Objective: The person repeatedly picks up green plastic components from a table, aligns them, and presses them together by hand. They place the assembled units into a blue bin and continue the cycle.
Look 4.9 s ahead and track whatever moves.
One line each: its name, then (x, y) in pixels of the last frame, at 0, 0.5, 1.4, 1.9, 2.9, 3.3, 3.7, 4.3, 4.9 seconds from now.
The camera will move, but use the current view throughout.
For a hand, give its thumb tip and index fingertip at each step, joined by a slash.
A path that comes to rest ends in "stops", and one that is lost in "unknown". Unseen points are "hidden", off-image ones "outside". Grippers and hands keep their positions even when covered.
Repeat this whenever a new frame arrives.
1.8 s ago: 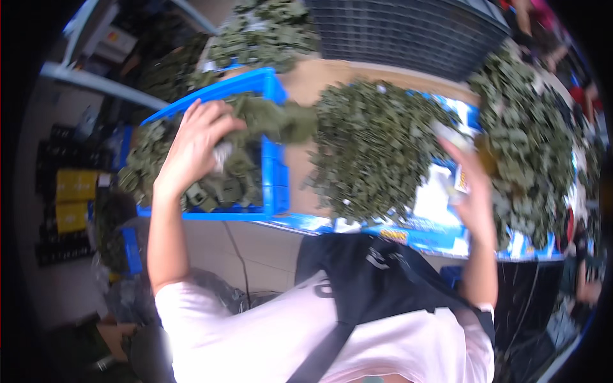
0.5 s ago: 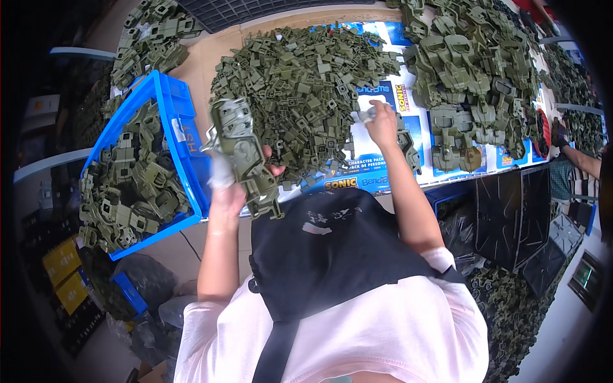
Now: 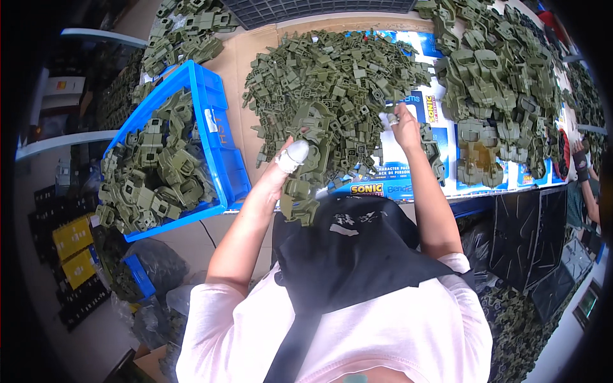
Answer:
green plastic vehicle body half: (306, 165) (324, 185) (306, 157) (330, 188) (326, 191) (307, 154) (323, 174) (351, 195) (348, 202)
green plastic vehicle body matching half: (432, 153) (432, 153) (432, 153) (432, 153) (432, 153) (418, 143) (320, 155) (356, 201) (353, 208)
small green plastic insert: (391, 111) (360, 165) hidden hidden hidden hidden hidden hidden hidden
small green plastic insert: hidden hidden (403, 130) (350, 204) (336, 211) hidden hidden hidden hidden
left hand: (299, 149)/(297, 137) (336, 183)/(340, 154) (300, 131)/(312, 127) (325, 160)/(339, 165) (337, 172)/(335, 165) (287, 133)/(307, 123) (334, 158)/(305, 129) (348, 218)/(362, 168) (339, 217)/(361, 173)
right hand: (390, 118)/(397, 115) (373, 178)/(363, 162) (399, 129)/(400, 118) (373, 208)/(363, 197) (356, 223)/(341, 218) (410, 181)/(423, 151) (341, 203)/(352, 151) (372, 207)/(362, 172) (371, 211)/(360, 185)

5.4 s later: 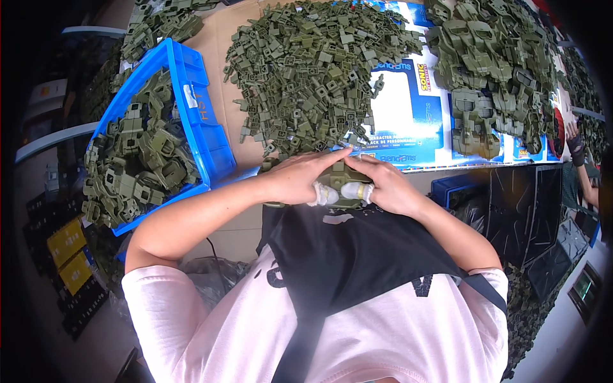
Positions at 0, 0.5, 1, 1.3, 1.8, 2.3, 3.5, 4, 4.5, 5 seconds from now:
green plastic vehicle body half: (331, 178) (338, 161) (316, 168) (327, 170) (327, 133) (361, 134) hidden hidden hidden hidden
green plastic vehicle body matching half: (336, 183) (338, 174) (316, 174) (329, 175) (329, 142) (363, 144) hidden hidden hidden hidden
green plastic vehicle body half: hidden hidden hidden hidden hidden hidden (123, 181) (259, 111) (336, 114) (244, 118)
green plastic vehicle body matching half: hidden hidden hidden hidden hidden hidden hidden (250, 89) (344, 102) (421, 103)
left hand: (327, 192)/(349, 149) (305, 193)/(311, 127) (321, 194)/(315, 147) (322, 189)/(321, 149) (314, 140)/(299, 96) (326, 173)/(308, 85) (153, 181)/(117, 190) (229, 125)/(249, 95) (323, 153)/(300, 101) (228, 134)/(253, 109)
right hand: (357, 186)/(346, 156) (378, 178)/(368, 145) (323, 188)/(302, 137) (341, 180)/(307, 139) (341, 147)/(355, 81) (400, 154)/(411, 108) (444, 57)/(447, 32) (306, 145)/(284, 102) (331, 158)/(350, 111) (414, 122)/(429, 97)

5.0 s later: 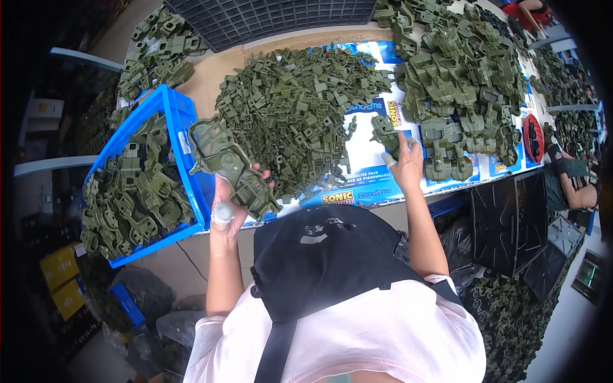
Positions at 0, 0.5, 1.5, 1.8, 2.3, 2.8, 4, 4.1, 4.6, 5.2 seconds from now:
green plastic vehicle body half: (233, 167) (270, 174) (293, 194) (294, 199) (277, 181) (282, 188) (296, 189) (282, 176) (291, 167) (278, 167)
green plastic vehicle body matching half: (391, 140) (392, 144) (392, 144) (392, 144) (392, 144) (392, 144) (392, 144) (392, 144) (294, 159) (284, 161)
small green plastic insert: hidden (351, 126) (330, 167) (320, 176) hidden hidden hidden hidden hidden hidden
small green plastic insert: hidden hidden hidden hidden hidden (349, 140) (307, 211) hidden hidden hidden
left hand: (219, 181)/(240, 157) (253, 159)/(271, 154) (308, 191)/(311, 163) (309, 199)/(311, 169) (281, 165)/(275, 152) (267, 167)/(292, 171) (287, 168)/(299, 169) (258, 152)/(285, 154) (295, 164)/(267, 137) (254, 173)/(226, 148)
right hand: (387, 157)/(400, 132) (359, 145)/(353, 135) (335, 177)/(333, 164) (341, 187)/(327, 174) (352, 145)/(351, 132) (346, 148)/(350, 139) (330, 215)/(315, 205) (377, 161)/(384, 137) (310, 196)/(321, 155) (319, 189)/(315, 168)

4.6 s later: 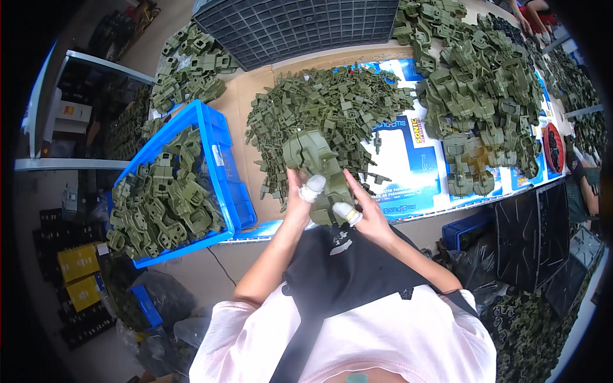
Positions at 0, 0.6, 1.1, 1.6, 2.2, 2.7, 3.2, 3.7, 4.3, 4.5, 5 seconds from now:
green plastic vehicle body half: (319, 182) (306, 181) (346, 220) (337, 212) (328, 219) (336, 198) (365, 229) (385, 202) (541, 58) hidden hidden
green plastic vehicle body matching half: (321, 172) (312, 174) (348, 226) (333, 220) (321, 224) (335, 198) (390, 241) (423, 210) (541, 63) hidden hidden
left hand: (322, 179)/(296, 153) (284, 186)/(257, 162) (334, 232)/(350, 199) (310, 228)/(311, 174) (324, 240)/(317, 203) (342, 224)/(307, 162) (347, 239)/(362, 204) (344, 220)/(335, 167) (371, 174)/(378, 144) (435, 122)/(425, 93) (423, 171)/(429, 159)
right hand: (336, 209)/(347, 171) (344, 203)/(341, 183) (361, 230)/(355, 202) (374, 223)/(364, 196) (337, 236)/(317, 195) (351, 206)/(357, 150) (385, 238)/(366, 191) (408, 228)/(419, 182) (550, 86)/(546, 77) (451, 167)/(467, 108) (447, 213)/(444, 149)

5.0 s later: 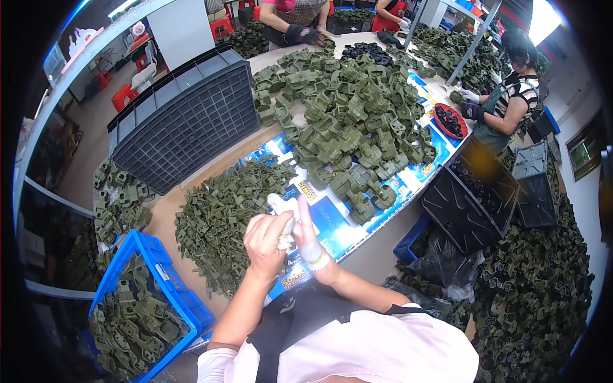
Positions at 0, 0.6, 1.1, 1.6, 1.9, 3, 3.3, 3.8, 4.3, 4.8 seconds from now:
left hand: (291, 224)/(289, 214) (269, 240)/(267, 221) (286, 239)/(280, 227) (286, 260)/(282, 249) (270, 251)/(274, 231) (292, 243)/(285, 235) (312, 266)/(306, 253) (314, 250)/(313, 243) (356, 264)/(330, 213) (401, 320)/(425, 259)
right hand: (308, 244)/(297, 200) (258, 294)/(251, 253) (269, 267)/(279, 212) (281, 275)/(279, 206) (294, 264)/(278, 255) (285, 259)/(298, 210) (298, 261)/(319, 201) (293, 286)/(293, 237) (370, 295)/(379, 209) (408, 140)/(459, 90)

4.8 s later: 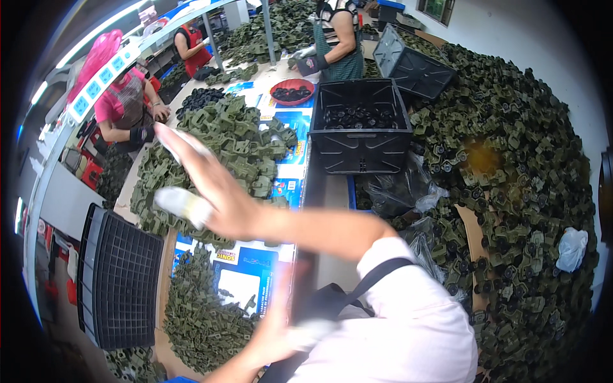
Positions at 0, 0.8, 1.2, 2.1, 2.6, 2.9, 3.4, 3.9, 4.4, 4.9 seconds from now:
green plastic vehicle body half: hidden hidden hidden hidden (185, 340) (171, 350) (208, 373) (225, 352) (243, 352) (244, 347)
green plastic vehicle body matching half: hidden hidden hidden hidden (191, 331) (204, 281) (250, 271) stops
small green plastic insert: hidden hidden hidden hidden hidden hidden hidden (233, 304) (234, 327) (226, 326)
left hand: (324, 318)/(291, 257) outside unknown
right hand: (164, 208)/(168, 123) (286, 319)/(277, 318) (280, 316)/(271, 313) (255, 345)/(244, 341) (225, 338)/(187, 308) (231, 303)/(207, 269) (265, 282)/(249, 264) (239, 310)/(233, 305) (243, 318)/(230, 324) (235, 320)/(225, 323)

